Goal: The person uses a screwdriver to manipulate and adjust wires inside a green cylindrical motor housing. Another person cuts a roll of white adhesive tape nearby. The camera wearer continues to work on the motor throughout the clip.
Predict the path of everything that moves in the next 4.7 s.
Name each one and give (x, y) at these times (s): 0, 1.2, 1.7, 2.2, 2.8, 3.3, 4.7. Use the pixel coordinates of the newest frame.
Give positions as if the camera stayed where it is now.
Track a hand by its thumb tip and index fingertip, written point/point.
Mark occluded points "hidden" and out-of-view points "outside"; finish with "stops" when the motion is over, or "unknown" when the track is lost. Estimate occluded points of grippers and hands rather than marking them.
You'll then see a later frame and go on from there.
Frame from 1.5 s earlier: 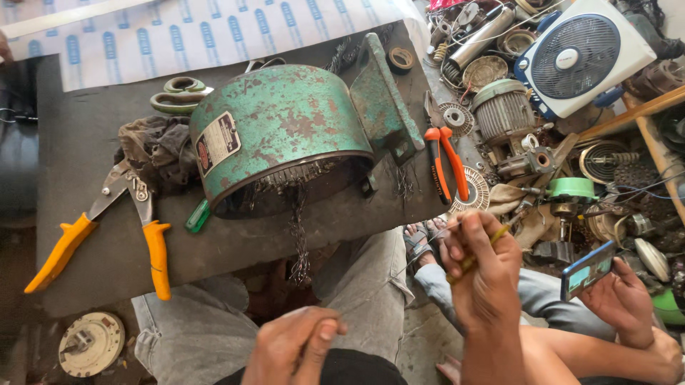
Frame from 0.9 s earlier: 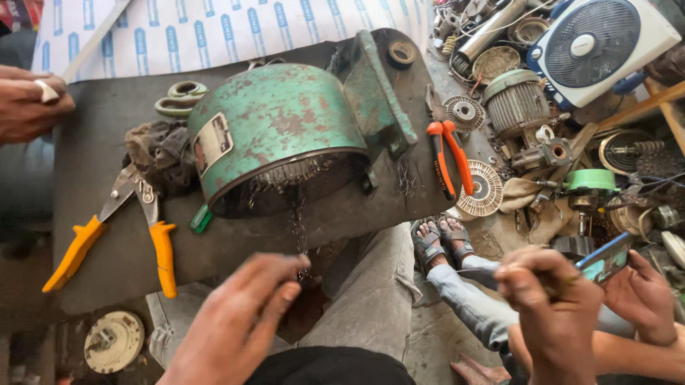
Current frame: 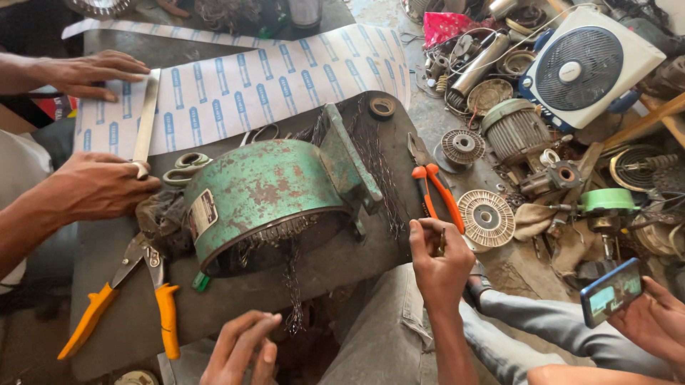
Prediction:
small yellow screwdriver: (441, 244) (302, 268) (312, 271) (298, 267) (319, 355) (359, 370) outside
thin wire strand: hidden hidden hidden hidden (261, 360) outside hidden
left hand: (272, 338)/(276, 320) (261, 287)/(250, 268) (263, 288)/(254, 267) (258, 299)/(249, 272) (193, 355)/(232, 365) outside outside
right hand: (415, 225)/(422, 224) (288, 261)/(292, 252) (289, 267)/(294, 258) (277, 266)/(278, 262) (284, 360)/(282, 354) (322, 357)/(318, 341) outside

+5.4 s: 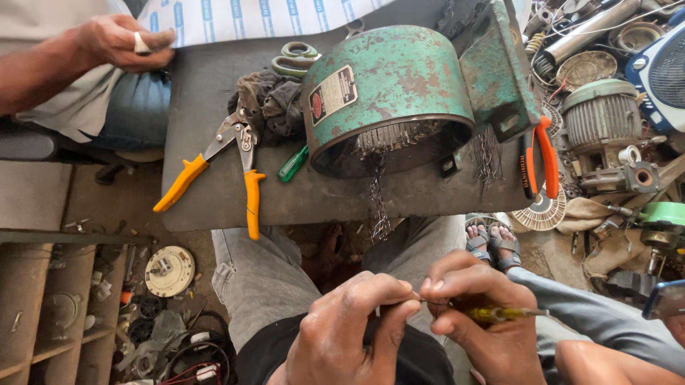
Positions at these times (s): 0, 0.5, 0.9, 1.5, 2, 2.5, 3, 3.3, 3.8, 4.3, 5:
small yellow screwdriver: (496, 314) (475, 313) (470, 316) (524, 285) (517, 287) (629, 260) (614, 288) (663, 321) (611, 234) (522, 200) (407, 190)
thin wire strand: (421, 299) (410, 284) (413, 287) (439, 279) (454, 289) (487, 261) (497, 268) hidden hidden hidden hidden
left hand: (419, 302)/(397, 285) (408, 298)/(404, 295) (407, 282)/(379, 317) (398, 286)/(363, 316) (435, 296)/(428, 332) (445, 294)/(410, 315) (413, 284)/(404, 277) (388, 305)/(405, 298) (358, 240)/(351, 249) (350, 226)/(348, 227) (368, 195)/(363, 172)
right hand: (435, 323)/(438, 294) (419, 286)/(438, 280) (421, 299)/(427, 283) (479, 244)/(492, 238) (473, 286)/(477, 278) (586, 234)/(586, 231) (562, 268)/(567, 256) (617, 291)/(626, 286) (595, 209)/(601, 216) (510, 183)/(534, 175) (395, 181)/(399, 169)

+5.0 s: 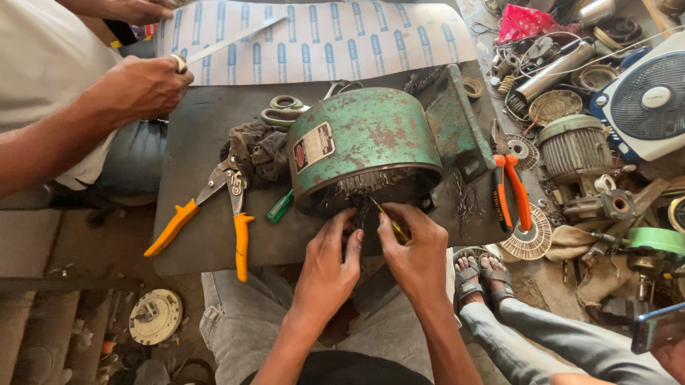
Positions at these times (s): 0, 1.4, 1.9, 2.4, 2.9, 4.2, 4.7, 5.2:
small yellow screwdriver: (395, 226) hidden hidden (379, 218) (400, 261) (404, 223) (415, 264) (432, 304)
thin wire strand: hidden hidden hidden hidden hidden (378, 207) (387, 230) (394, 266)
left hand: (359, 231)/(354, 210) (356, 234)/(353, 211) (356, 238)/(353, 216) (360, 238)/(355, 214) (370, 221)/(359, 214) (362, 253)/(362, 240) (375, 228)/(382, 233) (380, 236)/(377, 244)
right hand: (383, 217)/(387, 206) (373, 222)/(375, 207) (366, 227)/(370, 208) (373, 222)/(374, 211) (390, 262)/(392, 251) (386, 222)/(376, 230) (396, 261)/(383, 261) (404, 315)/(399, 313)

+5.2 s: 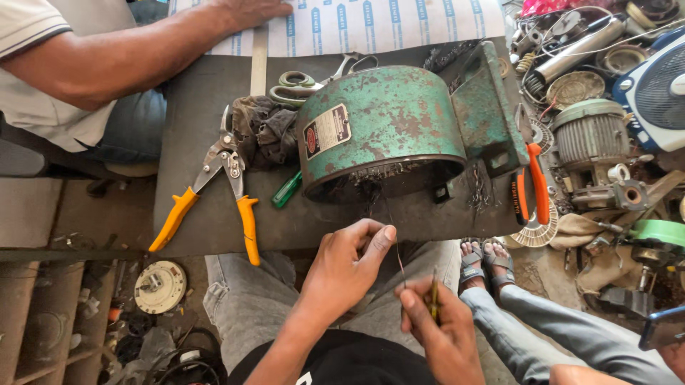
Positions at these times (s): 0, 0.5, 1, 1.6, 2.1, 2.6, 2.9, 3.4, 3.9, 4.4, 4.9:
small yellow screwdriver: (435, 296) (471, 362) (551, 340) (526, 216) (415, 239) (411, 268) (454, 322) (480, 376) (498, 384) (507, 350) (520, 339)
thin wire strand: (398, 257) (422, 298) hidden hidden hidden hidden hidden hidden hidden hidden hidden
thin wire strand: hidden hidden hidden hidden hidden hidden hidden (431, 312) (445, 323) (453, 287) hidden
left hand: (386, 227)/(381, 234) (404, 234)/(401, 244) (376, 192)/(382, 196) (420, 259)/(438, 244) (380, 280)/(397, 263) (384, 343)/(393, 335) (420, 355)/(429, 344) (438, 223)/(422, 259) (421, 206)/(420, 242) (428, 194)/(424, 219) (435, 249)/(427, 207)
right hand: (405, 306)/(399, 304) (447, 360)/(444, 353) (522, 318)/(524, 310) (503, 202)/(510, 199) (408, 244)/(386, 244) (383, 276)/(380, 278) (426, 326)/(422, 322) (443, 365)/(455, 354) (471, 375)/(472, 366) (481, 329)/(483, 308) (499, 322)/(503, 308)

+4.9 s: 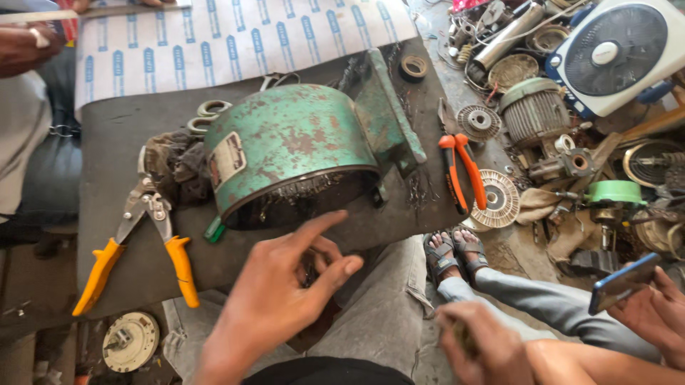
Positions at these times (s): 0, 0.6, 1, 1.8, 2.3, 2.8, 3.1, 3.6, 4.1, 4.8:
small yellow screwdriver: (466, 337) (531, 254) (456, 194) (333, 228) (337, 228) (341, 229) (339, 230) (312, 236) (338, 233) (342, 256)
left hand: (351, 265)/(344, 223) (297, 303)/(298, 282) (298, 298)/(301, 282) (302, 225)/(297, 211) (301, 227)/(298, 211) (306, 233)/(301, 213) (307, 233)/(301, 210) (306, 242)/(304, 211) (308, 236)/(304, 210) (311, 244)/(307, 242)
right hand: (446, 322)/(445, 308) (503, 232)/(507, 226) (439, 192)/(446, 188) (321, 222)/(324, 212) (324, 221)/(327, 212) (331, 225)/(333, 218) (330, 224)/(333, 216) (318, 239)/(315, 234) (329, 224)/(332, 217) (344, 256)/(342, 248)

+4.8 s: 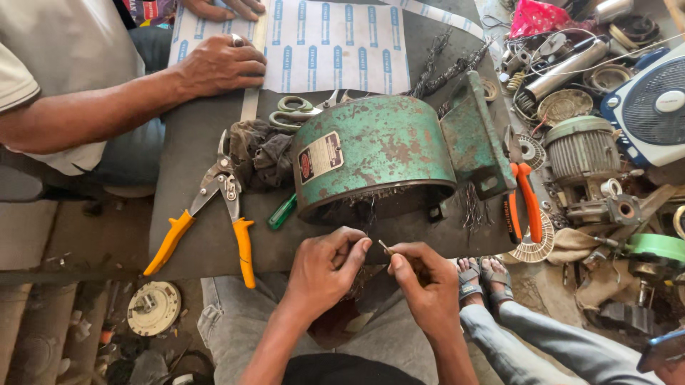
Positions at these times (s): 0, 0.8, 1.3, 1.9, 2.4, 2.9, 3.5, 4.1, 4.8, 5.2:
small yellow screwdriver: (392, 256) (384, 223) (399, 248) (427, 356) (450, 377) (509, 222) (393, 235) (421, 292) (432, 337) (469, 373)
thin wire strand: hidden hidden hidden (385, 312) (408, 333) hidden hidden hidden hidden hidden
thin wire strand: hidden hidden hidden hidden hidden hidden hidden (382, 272) (376, 293) (414, 327)
left hand: (370, 240)/(364, 238) (360, 273)/(357, 253) (362, 277)/(364, 268) (378, 259)/(357, 277) (380, 220)/(369, 238) (398, 267)/(386, 275) (358, 250)/(355, 234) (361, 263)/(365, 252) (352, 238)/(363, 243) (360, 246)/(371, 248)
right hand: (394, 256)/(391, 248) (372, 226)/(364, 232) (382, 249)/(376, 257) (406, 354)/(403, 347) (445, 372)/(444, 365) (501, 218)/(505, 213) (375, 228)/(378, 217) (395, 289)/(387, 278) (410, 336)/(405, 334) (445, 357)/(443, 350)

